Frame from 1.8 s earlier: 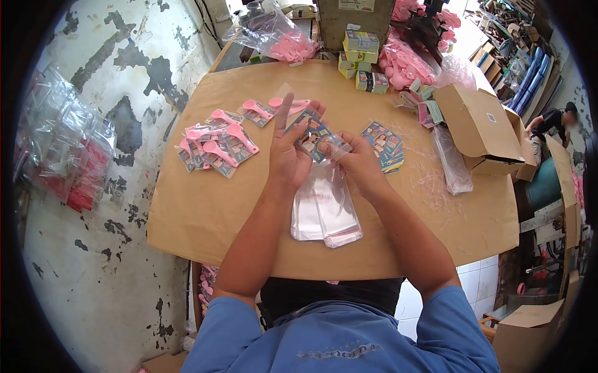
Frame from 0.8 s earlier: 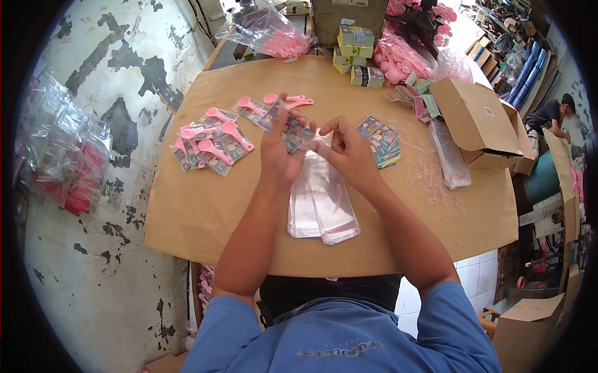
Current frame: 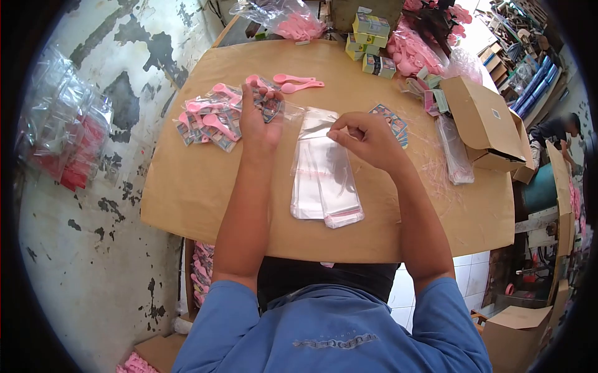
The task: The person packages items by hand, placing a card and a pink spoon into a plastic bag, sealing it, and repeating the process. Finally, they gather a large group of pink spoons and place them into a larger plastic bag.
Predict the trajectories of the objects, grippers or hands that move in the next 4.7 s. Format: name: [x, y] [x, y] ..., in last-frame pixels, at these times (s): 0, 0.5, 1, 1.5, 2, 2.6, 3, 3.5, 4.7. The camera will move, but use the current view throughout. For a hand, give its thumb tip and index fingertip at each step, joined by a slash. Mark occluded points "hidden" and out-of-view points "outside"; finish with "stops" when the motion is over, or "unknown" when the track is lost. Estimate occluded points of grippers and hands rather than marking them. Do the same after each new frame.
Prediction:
blue picture card with yellow back: [269, 104] [281, 107] [282, 108] [287, 108] [288, 106] [274, 101] [280, 99] [263, 97] [256, 98]
small clear plastic bag: [276, 105] [287, 111] [288, 111] [290, 110] [293, 110] [280, 102] [282, 101] [268, 99] [263, 99]
blue picture card with yellow back: [390, 120] [390, 120] [390, 120] [390, 120] [390, 120] [379, 95] [317, 122] [383, 125] hidden
pink plastic spoon: [291, 79] [291, 79] [291, 79] [291, 79] [291, 79] [291, 79] [291, 79] [291, 79] [327, 87]
pink plastic spoon: [300, 87] [300, 87] [300, 87] [300, 87] [300, 87] [300, 87] [300, 87] [300, 87] [334, 106]
left hand: [242, 86]/[254, 85] [260, 81]/[273, 82] [262, 80]/[276, 82] [269, 81]/[282, 79] [268, 79]/[283, 78] [246, 86]/[263, 78] [252, 86]/[270, 75] [237, 85]/[254, 76] [229, 86]/[242, 77]
right hand: [332, 134]/[337, 133] [415, 105]/[421, 99] [445, 96]/[449, 84] [396, 123]/[394, 117] [433, 103]/[436, 99] [387, 108]/[393, 111] [327, 130]/[323, 128] [408, 111]/[416, 102] [343, 97]/[345, 96]

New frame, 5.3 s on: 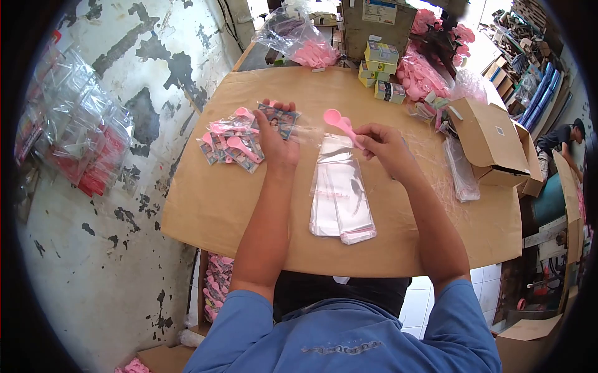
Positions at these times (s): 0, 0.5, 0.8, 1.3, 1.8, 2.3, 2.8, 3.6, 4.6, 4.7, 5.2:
blue picture card with yellow back: [280, 120] [302, 122] [320, 129] [323, 131] [325, 134] [337, 144] [348, 153] [358, 168] [350, 149] [354, 149] [359, 155]
small clear plastic bag: [287, 123] [306, 126] [323, 131] [328, 135] [325, 133] [337, 147] [348, 146] [358, 165] [350, 149] [353, 150] [358, 157]
pink plastic spoon: [342, 126] [314, 134] [327, 137] [321, 132] [321, 129] [335, 134] hidden hidden hidden hidden hidden
left hand: [253, 110]/[267, 101] [277, 108]/[294, 99] [295, 110]/[315, 107] [298, 112]/[317, 107] [317, 116]/[330, 112] [333, 123]/[350, 125] [350, 130]/[355, 123] [365, 155]/[364, 126] [348, 127]/[351, 120] [347, 128]/[351, 122] [339, 128]/[342, 129]
right hand: [358, 140]/[353, 138] [343, 151]/[336, 144] [345, 147]/[338, 134] [339, 150]/[342, 142] [342, 151]/[341, 134] [349, 152]/[335, 142] [353, 141]/[366, 110] [377, 127]/[377, 121] [365, 130]/[361, 130] [368, 129]/[362, 128] [377, 134]/[368, 134]

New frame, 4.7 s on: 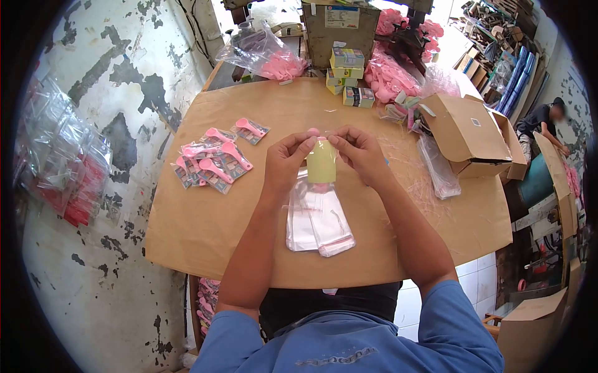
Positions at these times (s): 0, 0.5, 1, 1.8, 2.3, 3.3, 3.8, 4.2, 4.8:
blue picture card with yellow back: [321, 161] [327, 166] [320, 142] [269, 145] [240, 148] [240, 148] [240, 148] hidden hidden
small clear plastic bag: [321, 162] [327, 169] [320, 144] [268, 145] [239, 147] [239, 147] [239, 147] hidden hidden
small clear plastic bag: hidden hidden hidden [304, 171] [303, 164] [299, 167] [297, 167] [267, 144] [270, 133]
left hand: [313, 141]/[317, 133] [304, 142]/[307, 142] [315, 149]/[315, 130] [261, 132]/[259, 122] [300, 139]/[304, 156] [294, 151]/[282, 165] [300, 149]/[291, 167] [262, 129]/[265, 139] [270, 130]/[274, 127]
right hand: [334, 139]/[328, 138] [343, 144]/[334, 144] [331, 145]/[332, 122] [316, 187]/[317, 181] [323, 153]/[324, 148] [319, 177]/[316, 166] [309, 183]/[307, 171] [317, 191]/[320, 182] [364, 154]/[383, 152]

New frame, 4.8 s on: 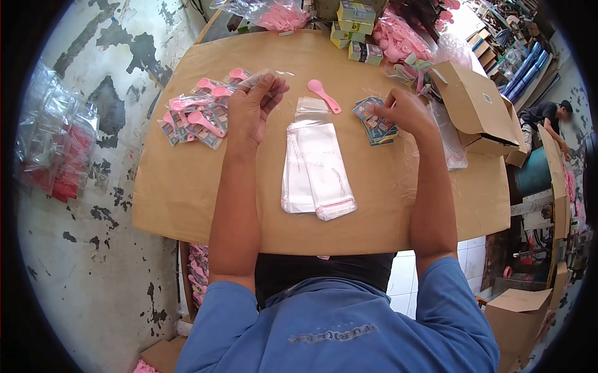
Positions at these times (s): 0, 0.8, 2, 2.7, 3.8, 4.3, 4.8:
blue picture card with yellow back: [371, 113] [342, 99] [310, 87] [292, 99] [260, 102] [249, 93] [256, 92]
pink plastic spoon: [322, 94] [322, 94] [322, 94] [322, 94] [322, 94] [326, 83] [286, 103]
small clear plastic bag: [267, 81] [285, 81] [300, 83] [288, 95] [269, 105] [262, 98] [267, 97]
left hand: [268, 78]/[272, 75] [290, 78]/[292, 74] [324, 97]/[324, 88] [288, 84]/[276, 56] [234, 79]/[251, 82] [214, 81]/[232, 69] [224, 78]/[246, 64]
right hand: [371, 111]/[392, 111] [348, 88]/[345, 98] [331, 94]/[329, 95] [308, 107]/[316, 113] [332, 99]/[338, 91] [341, 96]/[342, 90] [317, 118]/[311, 109]

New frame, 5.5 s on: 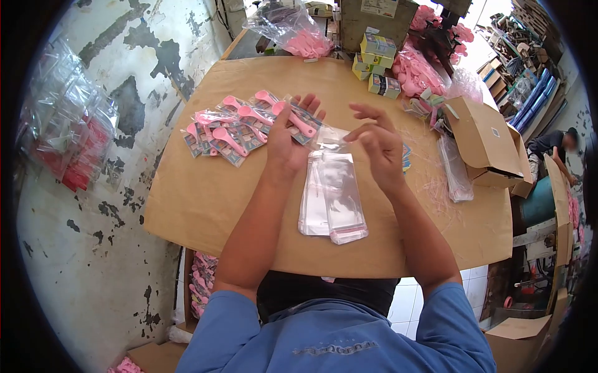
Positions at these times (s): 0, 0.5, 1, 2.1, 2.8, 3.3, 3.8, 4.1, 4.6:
blue picture card with yellow back: [302, 125] [341, 130] [344, 149] [343, 144] [355, 143] [353, 145] [360, 136] [288, 96] [253, 112]
pink plastic spoon: [295, 118] [341, 123] [336, 172] [337, 170] [352, 169] [352, 174] [362, 161] [295, 91] [247, 108]
small clear plastic bag: [308, 129] [356, 135] [344, 146] [344, 140] [355, 143] [353, 149] [360, 139] [290, 95] [250, 110]
left hand: [287, 103]/[301, 97] [318, 109]/[331, 111] [349, 132]/[346, 110] [347, 127]/[348, 117] [343, 121]/[347, 114] [341, 123]/[342, 116] [354, 134]/[356, 118] [294, 97]/[293, 82] [196, 138]/[188, 132]
right hand: [350, 144]/[348, 136] [352, 137]/[349, 121] [366, 122]/[377, 103] [413, 110]/[412, 109] [373, 122]/[366, 116] [367, 125]/[362, 121] [372, 121]/[377, 97] [362, 130]/[361, 123] [336, 134]/[333, 130]

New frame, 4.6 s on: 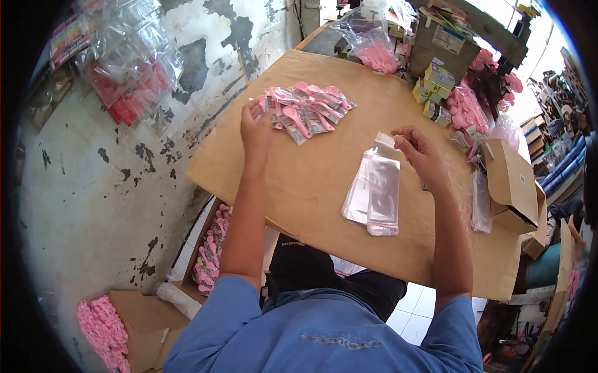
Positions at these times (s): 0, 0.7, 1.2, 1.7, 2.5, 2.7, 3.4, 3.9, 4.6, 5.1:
pile of packaged pink spoons: [302, 110] [300, 110] [272, 134] [174, 200] [231, 240] [231, 240] hidden hidden hidden hidden
large clear bag of pink spoons: [468, 110] [468, 110] [468, 110] [468, 110] [468, 110] [468, 110] [468, 110] [465, 108] [499, 85] [382, 93]
left hand: [271, 107]/[262, 100] [285, 95]/[264, 102] [257, 125]/[255, 120] [160, 218]/[167, 202] [239, 255]/[238, 250] [227, 237]/[224, 234] [206, 222]/[206, 220] [190, 246]/[189, 248] [185, 239]/[183, 238] [179, 175]/[181, 165]
right hand: [397, 138]/[394, 135] [291, 116]/[312, 88] [257, 154]/[272, 118] [178, 238]/[172, 197] [233, 249]/[231, 237] [345, 242]/[334, 229] [481, 106]/[490, 101] [477, 94]/[478, 97] [527, 83]/[525, 89] [419, 49]/[415, 51]

